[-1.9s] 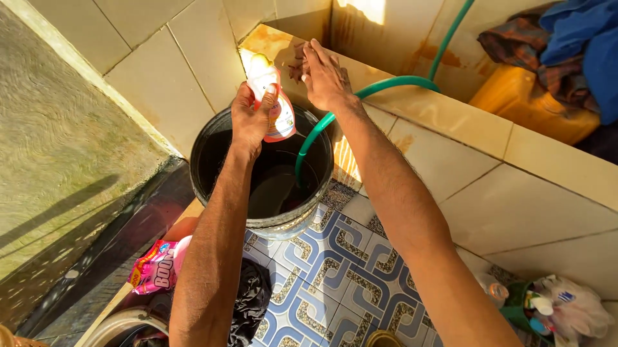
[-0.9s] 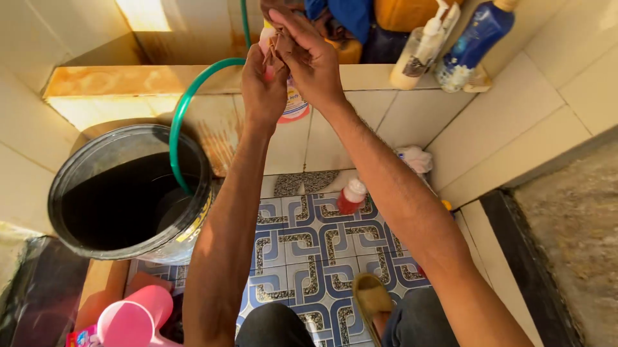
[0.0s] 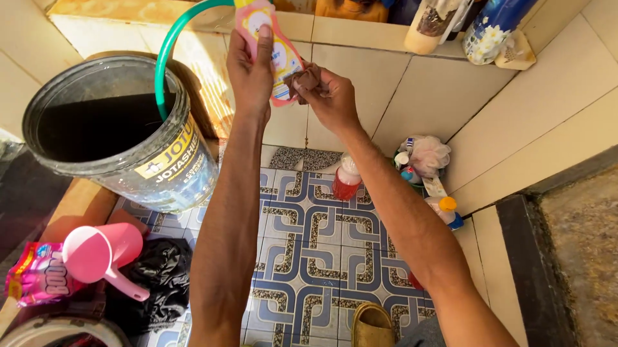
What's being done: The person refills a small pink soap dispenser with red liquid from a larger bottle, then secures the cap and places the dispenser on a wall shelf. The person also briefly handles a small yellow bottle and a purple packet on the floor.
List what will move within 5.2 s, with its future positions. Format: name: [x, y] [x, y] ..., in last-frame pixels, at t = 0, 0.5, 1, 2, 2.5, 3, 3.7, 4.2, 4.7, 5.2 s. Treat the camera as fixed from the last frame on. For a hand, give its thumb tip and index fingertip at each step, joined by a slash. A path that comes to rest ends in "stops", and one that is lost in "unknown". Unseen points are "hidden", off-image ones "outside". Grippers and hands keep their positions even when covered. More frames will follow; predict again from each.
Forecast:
pink bottle with yellow cap: [270, 52] [287, 84] [283, 89] [311, 79] [299, 87] [293, 65] [309, 90] [269, 67] [277, 62] [295, 72]
small brown cloth: [305, 81] [303, 76] [279, 55] [331, 86] [317, 98] [323, 98] [322, 68] [296, 88] [301, 80] [313, 57]
left hand: [265, 28]/[265, 33] [278, 66]/[290, 56] [249, 73]/[285, 47] [315, 69]/[316, 55] [304, 75]/[308, 73] [316, 68]/[293, 70] [324, 119]/[311, 76] [249, 68]/[286, 65] [267, 64]/[287, 70] [288, 76]/[299, 58]
right hand: [295, 85]/[297, 68] [295, 78]/[296, 53] [279, 74]/[271, 39] [321, 81]/[322, 76] [307, 100]/[313, 72] [319, 103]/[315, 64] [313, 47]/[310, 70] [296, 110]/[285, 81] [292, 92]/[288, 70] [302, 69]/[311, 27]

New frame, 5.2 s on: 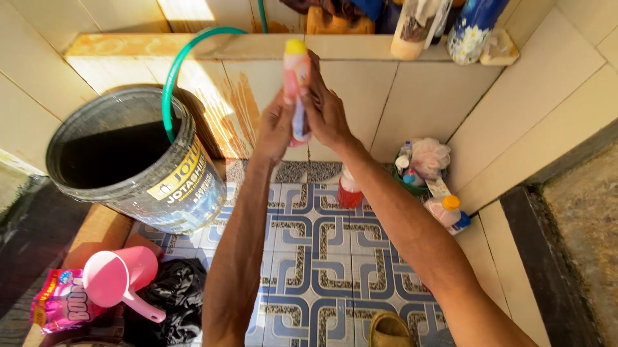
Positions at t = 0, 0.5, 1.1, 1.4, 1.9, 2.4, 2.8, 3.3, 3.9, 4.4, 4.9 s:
pink bottle with yellow cap: [297, 93] [270, 86] [283, 91] [262, 81] [266, 95] [255, 68] [252, 46] outside hidden hidden hidden
small brown cloth: [313, 77] [283, 110] [294, 104] [286, 122] [293, 118] [274, 59] [304, 29] outside hidden hidden hidden
left hand: [291, 96]/[300, 81] [274, 83]/[280, 86] [286, 87]/[290, 84] [258, 76]/[263, 73] [265, 88]/[262, 90] [254, 63]/[253, 66] [251, 38]/[249, 49] outside unknown
right hand: [304, 90]/[312, 54] [295, 115]/[282, 83] [288, 78]/[279, 69] [279, 102]/[276, 93] [285, 114]/[288, 109] [280, 43]/[281, 35] [320, 24]/[323, 19] outside unknown

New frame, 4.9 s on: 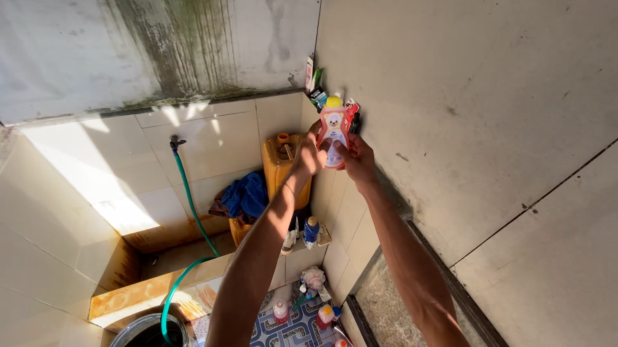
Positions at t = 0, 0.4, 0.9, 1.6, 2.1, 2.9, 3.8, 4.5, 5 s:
pink bottle with yellow cap: [334, 133] [360, 118] [381, 114] [402, 117] [422, 124] [422, 129] [417, 126] [417, 125] [424, 121]
left hand: [336, 138]/[329, 115] [355, 124]/[349, 117] [368, 124]/[368, 115] [392, 131]/[390, 123] [413, 134]/[411, 129] [410, 140]/[408, 132] [403, 148]/[405, 132] [402, 146]/[401, 135] [405, 140]/[402, 128]
right hand: [336, 141]/[340, 135] [361, 126]/[367, 119] [376, 125]/[391, 115] [398, 130]/[414, 117] [408, 136]/[417, 130] [413, 137]/[426, 136] [410, 139]/[420, 136] [410, 138]/[424, 139] [423, 141]/[426, 143]

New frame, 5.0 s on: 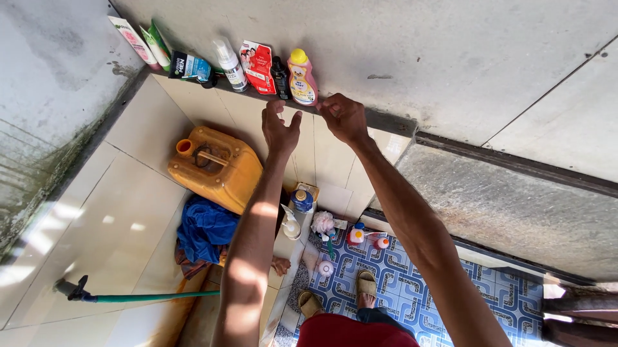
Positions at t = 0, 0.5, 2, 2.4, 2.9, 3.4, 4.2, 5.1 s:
left hand: [299, 113]/[285, 103] [227, 159]/[223, 153] outside outside outside outside outside outside
right hand: [319, 105]/[324, 104] [257, 156]/[249, 138] outside outside outside outside outside outside

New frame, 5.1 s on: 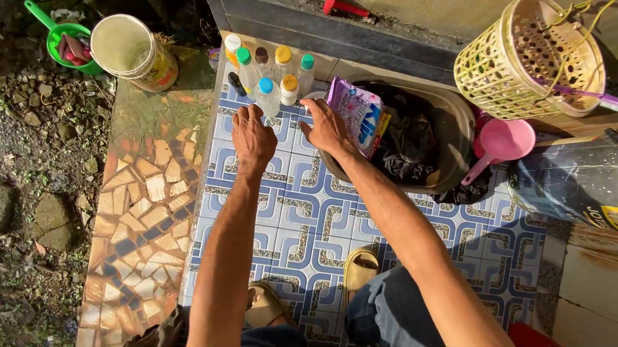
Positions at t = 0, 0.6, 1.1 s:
left hand: [266, 129]/[260, 117] [296, 105]/[292, 91] [306, 104]/[296, 91]
right hand: [300, 122]/[300, 100] [357, 82]/[355, 81] [348, 80]/[333, 62]

